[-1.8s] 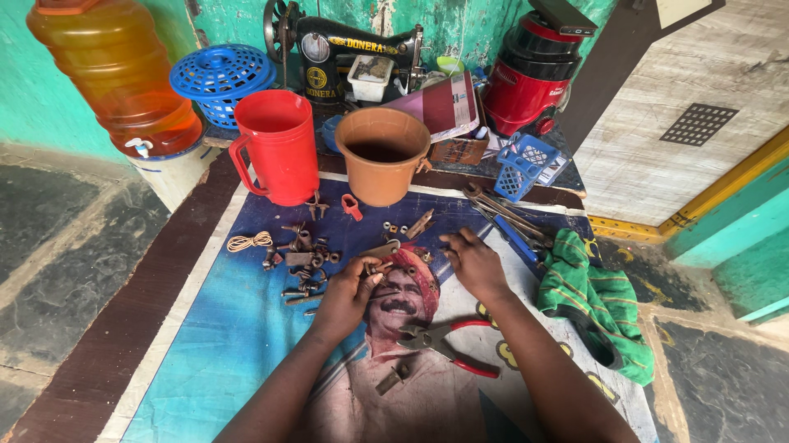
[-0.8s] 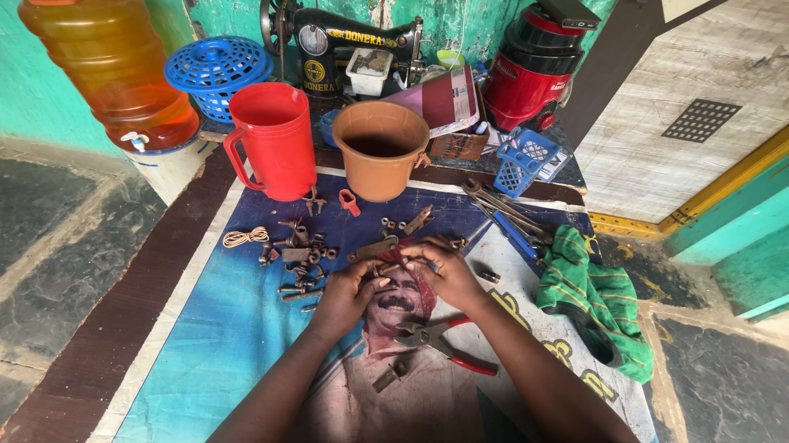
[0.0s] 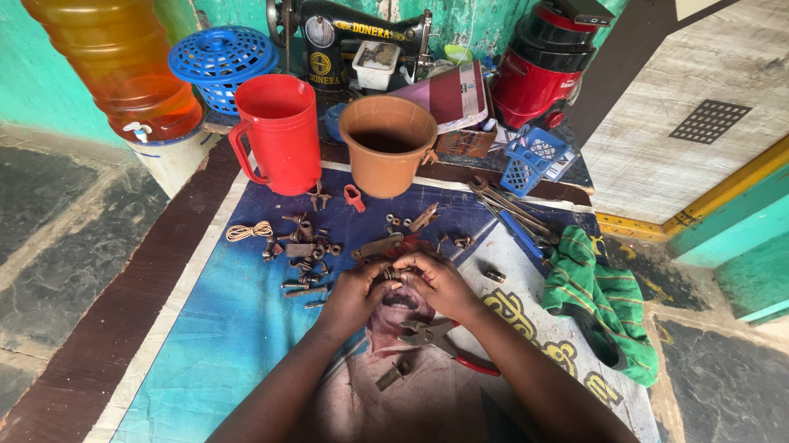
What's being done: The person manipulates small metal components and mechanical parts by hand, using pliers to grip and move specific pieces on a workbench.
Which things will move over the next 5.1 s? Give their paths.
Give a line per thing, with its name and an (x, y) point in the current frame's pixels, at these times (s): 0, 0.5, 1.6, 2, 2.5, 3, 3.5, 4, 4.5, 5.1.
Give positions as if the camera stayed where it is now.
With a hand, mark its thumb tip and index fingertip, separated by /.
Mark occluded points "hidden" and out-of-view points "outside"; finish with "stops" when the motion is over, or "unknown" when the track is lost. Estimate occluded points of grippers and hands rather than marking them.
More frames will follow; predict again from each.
small metal nut: (407, 221) (407, 221) (407, 221) (407, 221) (407, 221) (407, 240) (406, 261) (400, 273) (407, 270) hidden
left hand: (397, 285)/(393, 264) (397, 284)/(391, 264) (392, 281)/(388, 268) (396, 285)/(386, 263) (393, 284)/(382, 264) (385, 286)/(384, 265) (381, 276)/(377, 256) (391, 283)/(385, 266) stops
right hand: (403, 277)/(397, 264) (404, 271)/(403, 267) (404, 269)/(404, 262) (400, 280)/(398, 268) (418, 278)/(417, 260) (405, 235)/(407, 219) (416, 268)/(409, 251) (403, 271)/(400, 265) (413, 280)/(411, 264) (406, 231)/(396, 217)

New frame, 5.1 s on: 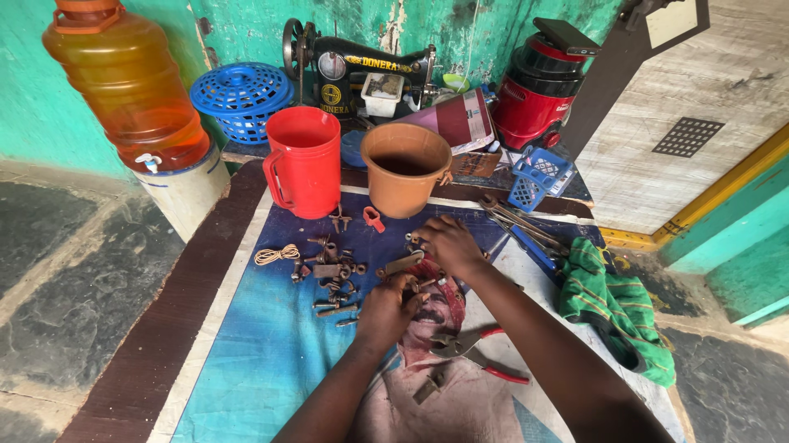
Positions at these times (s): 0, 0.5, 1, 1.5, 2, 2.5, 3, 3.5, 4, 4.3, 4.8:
red-handled pliers: (475, 352) (475, 352) (475, 352) (475, 352) (475, 352) (475, 352) (475, 352) (475, 352) (475, 352) (475, 352) (474, 332)
small metal nut: (415, 240) (431, 245) (435, 283) (432, 289) (430, 292) hidden hidden hidden hidden hidden hidden
right hand: (428, 248)/(418, 235) (429, 249)/(430, 242) (443, 287)/(438, 276) (440, 295)/(436, 275) (439, 299)/(435, 284) (438, 291)/(435, 285) (439, 298)/(434, 279) (435, 300)/(432, 287) (475, 274)/(469, 259) (471, 323)/(469, 313) (453, 335)/(453, 316)

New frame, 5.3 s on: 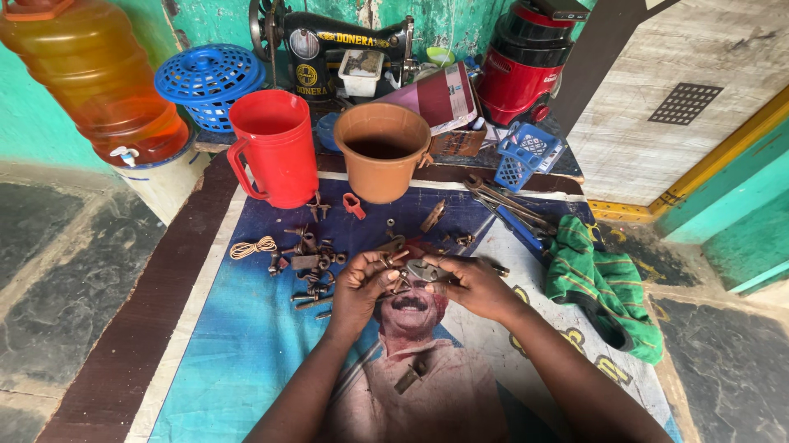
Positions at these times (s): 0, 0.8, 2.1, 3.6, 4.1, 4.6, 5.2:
red-handled pliers: (439, 278) (436, 272) (438, 285) (440, 305) (441, 294) (447, 295) (447, 295)
metal linkage assembly with thin rod: (388, 262) (388, 270) (391, 268) (405, 277) (389, 271) stops
left hand: (394, 272)/(391, 258) (377, 257)/(393, 251) (393, 271)/(397, 247) (405, 277)/(419, 265) (386, 265)/(396, 256) (377, 259)/(390, 251) (377, 261)/(385, 251)
right hand: (432, 291)/(425, 260) (445, 277)/(432, 244) (422, 296)/(425, 251) (424, 306)/(418, 303) (428, 302)/(425, 270) (470, 321)/(458, 296) (526, 384)/(517, 367)

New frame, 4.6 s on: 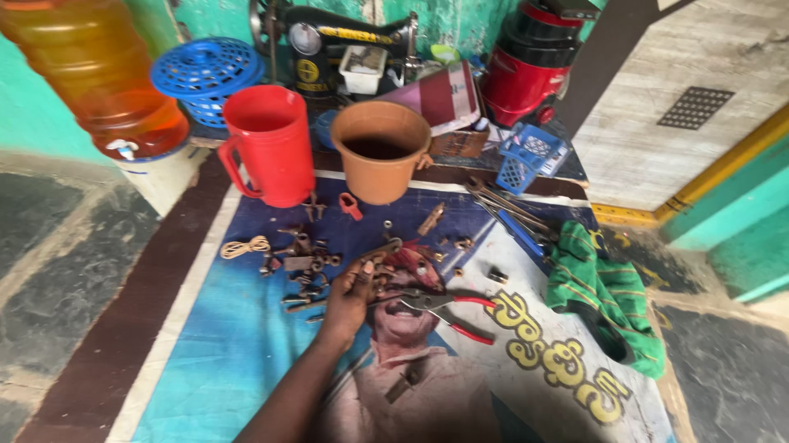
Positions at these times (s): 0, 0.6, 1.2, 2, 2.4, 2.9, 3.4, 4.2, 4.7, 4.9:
metal linkage assembly with thin rod: (377, 281) (378, 275) (379, 273) (390, 272) (394, 273) stops
left hand: (370, 265)/(384, 256) (370, 266)/(379, 256) (372, 268)/(378, 258) (391, 278)/(386, 264) (394, 278)/(393, 274) (392, 276)/(392, 273) (393, 277)/(393, 274) (394, 281)/(392, 276) (394, 282)/(392, 277) (398, 286)/(393, 274)
right hand: (462, 329)/(450, 303) (518, 394)/(509, 376) (492, 376)/(487, 366) (403, 276)/(404, 266) (400, 277)/(404, 269) (399, 277)/(403, 270) (399, 284)/(406, 271) (400, 279)/(404, 266) stops

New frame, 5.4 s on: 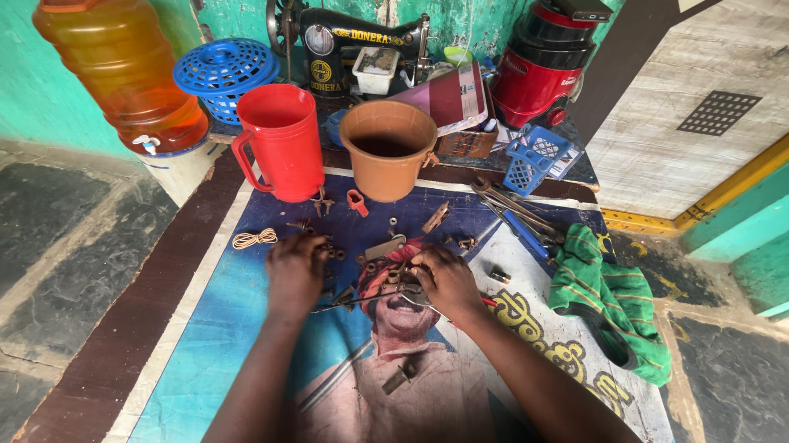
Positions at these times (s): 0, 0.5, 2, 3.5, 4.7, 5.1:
flat rectangular metal plate: hidden hidden (382, 274) (395, 288) stops
left hand: (328, 254)/(327, 240) (325, 259)/(322, 250) (398, 287)/(395, 248) (395, 274)/(396, 275) (396, 272)/(394, 295) (394, 272)/(396, 298)
right hand: (415, 271)/(418, 263) (416, 272)/(418, 267) (405, 279)/(411, 269) (407, 281)/(408, 275) (407, 283)/(405, 282) (403, 288)/(408, 278)

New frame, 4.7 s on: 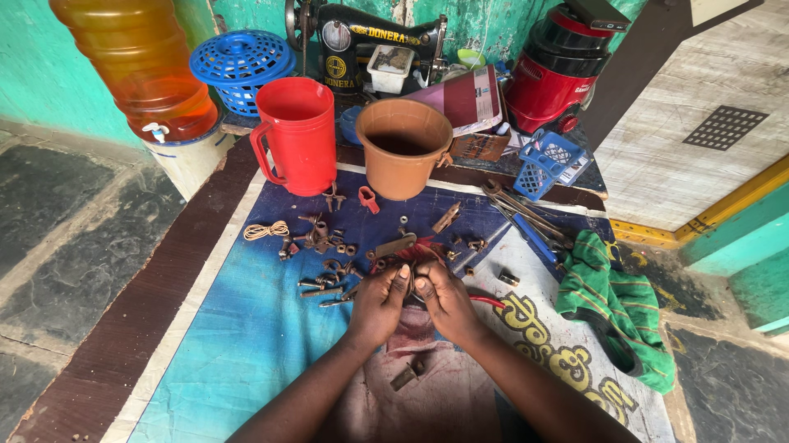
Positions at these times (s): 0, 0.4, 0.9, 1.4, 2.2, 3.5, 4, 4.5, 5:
left hand: (407, 270)/(403, 292) (404, 270)/(406, 295) (403, 265)/(405, 290) (406, 272)/(404, 281) (404, 270)/(397, 287) (409, 271)/(410, 272) (404, 271)/(405, 279) (413, 279)/(409, 278) (412, 277)/(414, 274)

